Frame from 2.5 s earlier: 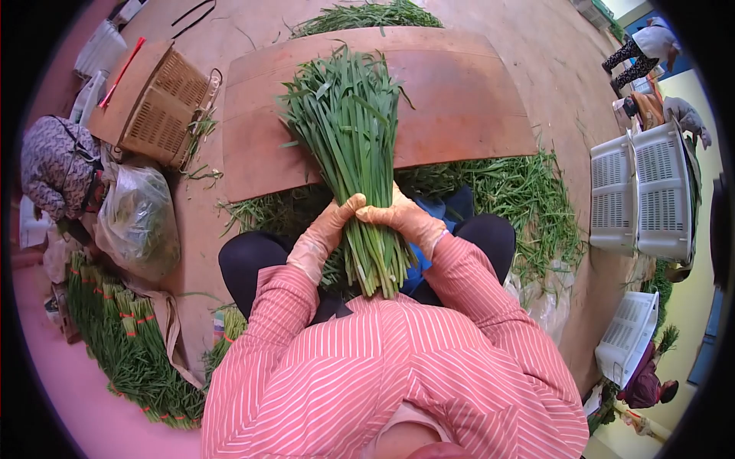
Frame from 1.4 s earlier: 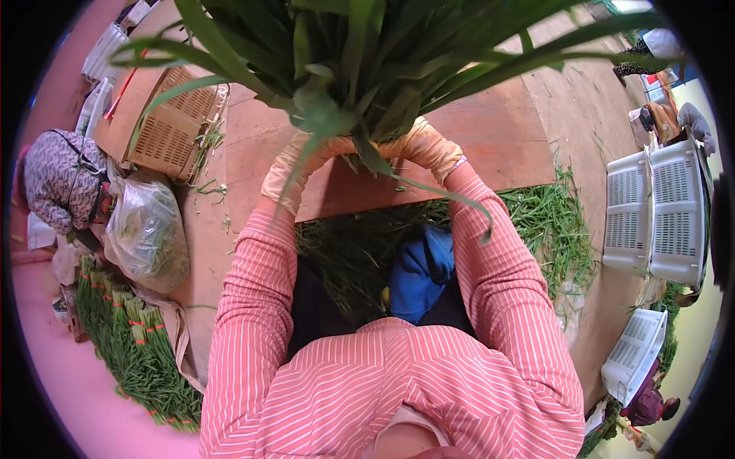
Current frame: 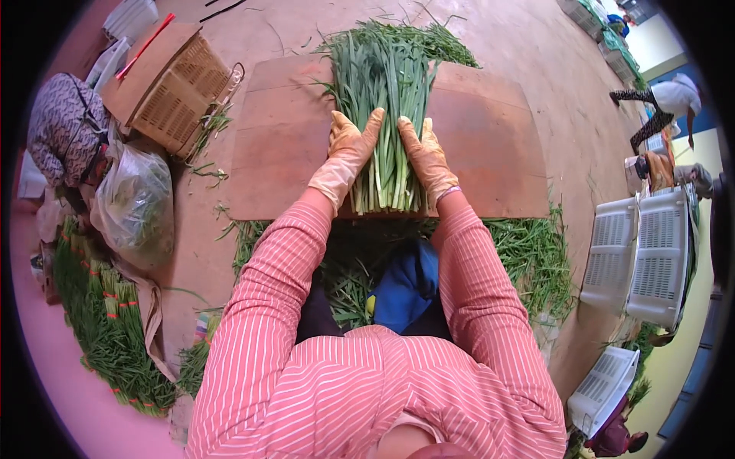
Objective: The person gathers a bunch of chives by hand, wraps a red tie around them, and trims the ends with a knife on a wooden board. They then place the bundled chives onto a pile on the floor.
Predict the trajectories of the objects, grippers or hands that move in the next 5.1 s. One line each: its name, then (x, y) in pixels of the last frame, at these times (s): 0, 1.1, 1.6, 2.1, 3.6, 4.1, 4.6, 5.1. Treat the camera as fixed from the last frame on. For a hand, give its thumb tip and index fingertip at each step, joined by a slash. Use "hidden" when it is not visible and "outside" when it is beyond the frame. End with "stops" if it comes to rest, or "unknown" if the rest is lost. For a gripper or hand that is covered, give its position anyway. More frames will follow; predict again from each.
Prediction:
bunch of green chives: (382, 115) (387, 98) (385, 109) (391, 118) (379, 113) stops
left hand: (382, 111)/(329, 113) (413, 161)/(354, 127) (420, 154)/(355, 126) (414, 148)/(350, 122) (398, 143)/(335, 122) (402, 144)/(338, 123) unknown
right hand: (400, 121)/(430, 121) (361, 95)/(371, 84) (394, 94)/(398, 92) (462, 146)/(461, 143) (391, 198)/(397, 198) (395, 190)/(405, 192) (393, 189)/(403, 196) (399, 242)/(409, 242)

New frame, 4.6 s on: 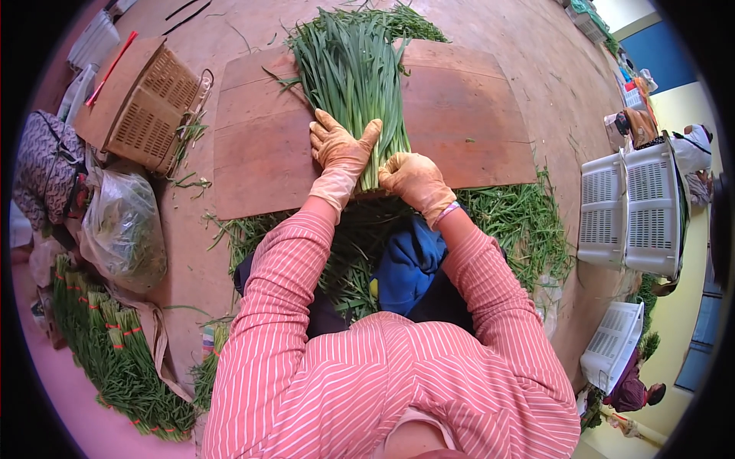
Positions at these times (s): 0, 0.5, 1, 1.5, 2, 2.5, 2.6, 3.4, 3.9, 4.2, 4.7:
bundle of red ties: (259, 286) (259, 286) (259, 286) (259, 286) (259, 286) (259, 286) (263, 287) (292, 293) (269, 291) (266, 288) (205, 290)
right hand: (379, 170)/(390, 176) (394, 221)/(404, 220) (383, 191)/(403, 125) (396, 119)/(404, 106) (412, 104)/(400, 107) (418, 155)/(420, 147) (431, 163)/(429, 163) (510, 197)/(508, 207) (492, 196)/(488, 206) (482, 192)/(475, 203) (501, 175)/(499, 163)

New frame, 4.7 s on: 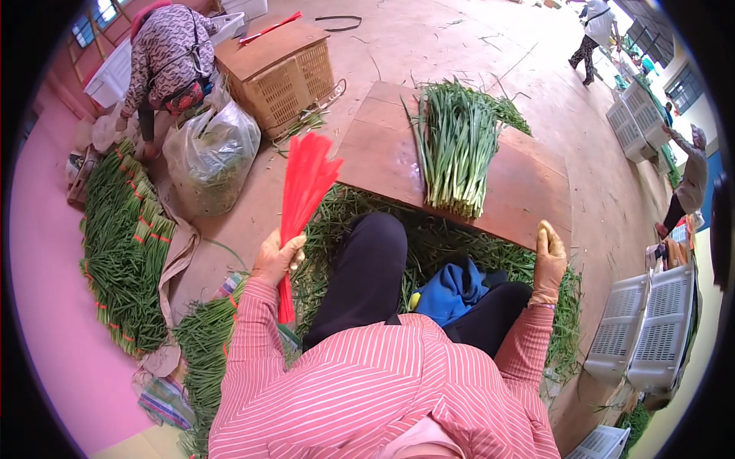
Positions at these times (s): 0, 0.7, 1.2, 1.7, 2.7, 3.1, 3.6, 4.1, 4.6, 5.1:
bundle of red ties: (297, 212) (360, 208) (357, 217) (309, 257) hidden hidden hidden hidden hidden hidden
single red tie: hidden hidden (453, 205) (511, 167) (469, 240) (427, 189) (410, 175) (411, 177) (424, 166) (424, 166)
left hand: (303, 237)/(301, 238) (348, 246)/(346, 242) (340, 251)/(338, 245) (307, 278)/(305, 276) (471, 232)/(466, 238) (419, 155)/(426, 161) (389, 155)/(366, 138) (408, 181)/(397, 155) (426, 148)/(405, 158) (452, 145)/(437, 168)
right hand: (543, 232)/(544, 224) (419, 213)/(445, 163) (457, 197)/(460, 190) (572, 206)/(569, 202) (507, 188)/(509, 185) (433, 225)/(426, 220) (420, 226)/(412, 235) (429, 228)/(423, 240) (499, 178)/(491, 190) (475, 152)/(464, 161)

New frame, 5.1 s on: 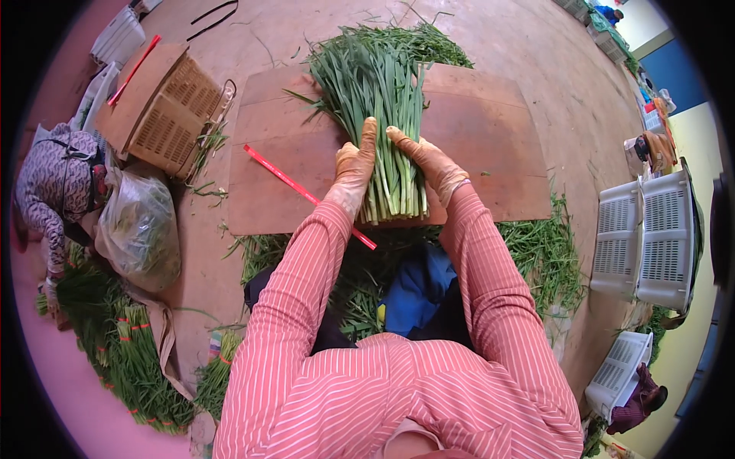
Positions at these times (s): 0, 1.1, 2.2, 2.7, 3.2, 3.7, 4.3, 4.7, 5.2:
bunch of green chives: (377, 124) (413, 214) (430, 184) (398, 83) (336, 122) (341, 158) (337, 157) (337, 153) (345, 151)
left hand: (365, 121)/(362, 147) (394, 224)/(414, 225) (439, 223)/(438, 190) (381, 153)/(383, 130) (311, 118)/(334, 102) (297, 152)/(303, 155) (292, 161)/(296, 163) (295, 161)/(295, 148) (300, 202)/(270, 133)
right hand: (395, 129)/(387, 137) (441, 244)/(429, 234) (423, 240)/(425, 201) (379, 173)/(377, 148) (302, 153)/(293, 126) (285, 191)/(292, 189) (280, 190)/(294, 206) (282, 189)/(308, 220) (290, 184)/(316, 225)

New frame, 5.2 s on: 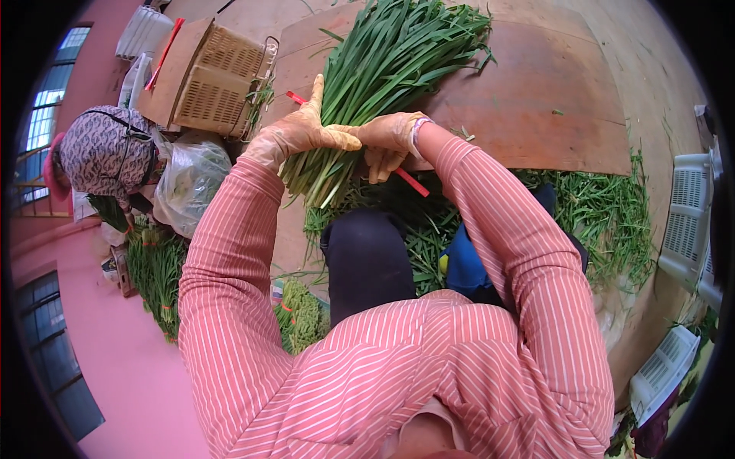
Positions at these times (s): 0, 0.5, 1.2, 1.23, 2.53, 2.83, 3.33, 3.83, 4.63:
bunch of green chives: (377, 86) (367, 91) (382, 91) (385, 93) (400, 91) (390, 95) (386, 101) (390, 93) (397, 80)
single red tie: (404, 176) (404, 176) (304, 114) (307, 118) (363, 130) (360, 127) (371, 126) (364, 122) (369, 119)
left hand: (344, 147)/(305, 81) (346, 151)/(307, 80) (359, 162)/(323, 95) (364, 167)/(327, 99) (393, 163)/(376, 122) (361, 136)/(361, 108) (329, 120)/(324, 119) (344, 115)/(346, 115) (365, 127)/(362, 110)
right hand: (329, 130)/(365, 169) (395, 150)/(404, 143) (382, 158)/(380, 151) (385, 159)/(382, 152) (368, 143)/(348, 125) (375, 142)/(365, 125) (373, 145)/(350, 120) (378, 144)/(369, 128) (382, 135)/(374, 118)

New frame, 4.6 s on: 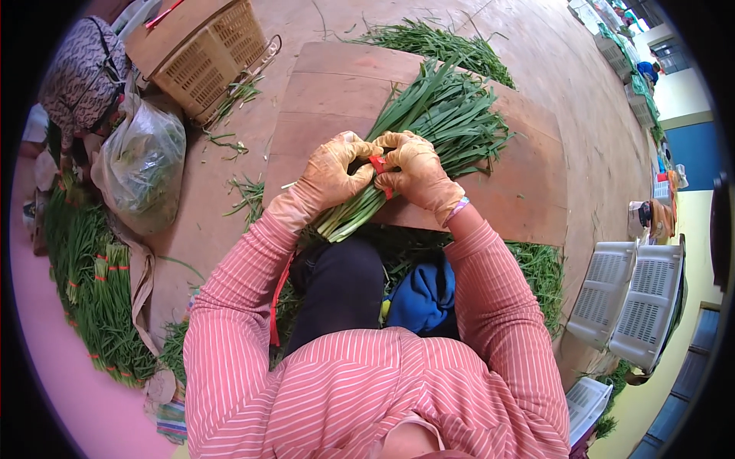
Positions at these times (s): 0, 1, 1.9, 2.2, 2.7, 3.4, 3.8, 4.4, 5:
bunch of green chives: (416, 140) (391, 117) (354, 135) (358, 136) (363, 135) (348, 123) (367, 135) stops
single red tie: (378, 164) (409, 146) hidden hidden hidden hidden hidden hidden hidden
left hand: (374, 170)/(376, 153) (403, 147)/(402, 138) (413, 158)/(420, 153) (418, 171)/(431, 162) (433, 161)/(431, 160) (436, 157)/(435, 147) (434, 154)/(430, 152) (431, 155)/(422, 149) (430, 155)/(422, 149)
right hand: (380, 181)/(377, 164) (380, 205)/(429, 149) (385, 200)/(421, 151) (392, 199)/(421, 162) (443, 160)/(454, 143) (371, 148)/(382, 144) (516, 197)/(527, 195) (423, 205)/(435, 206) (458, 231)/(470, 232)

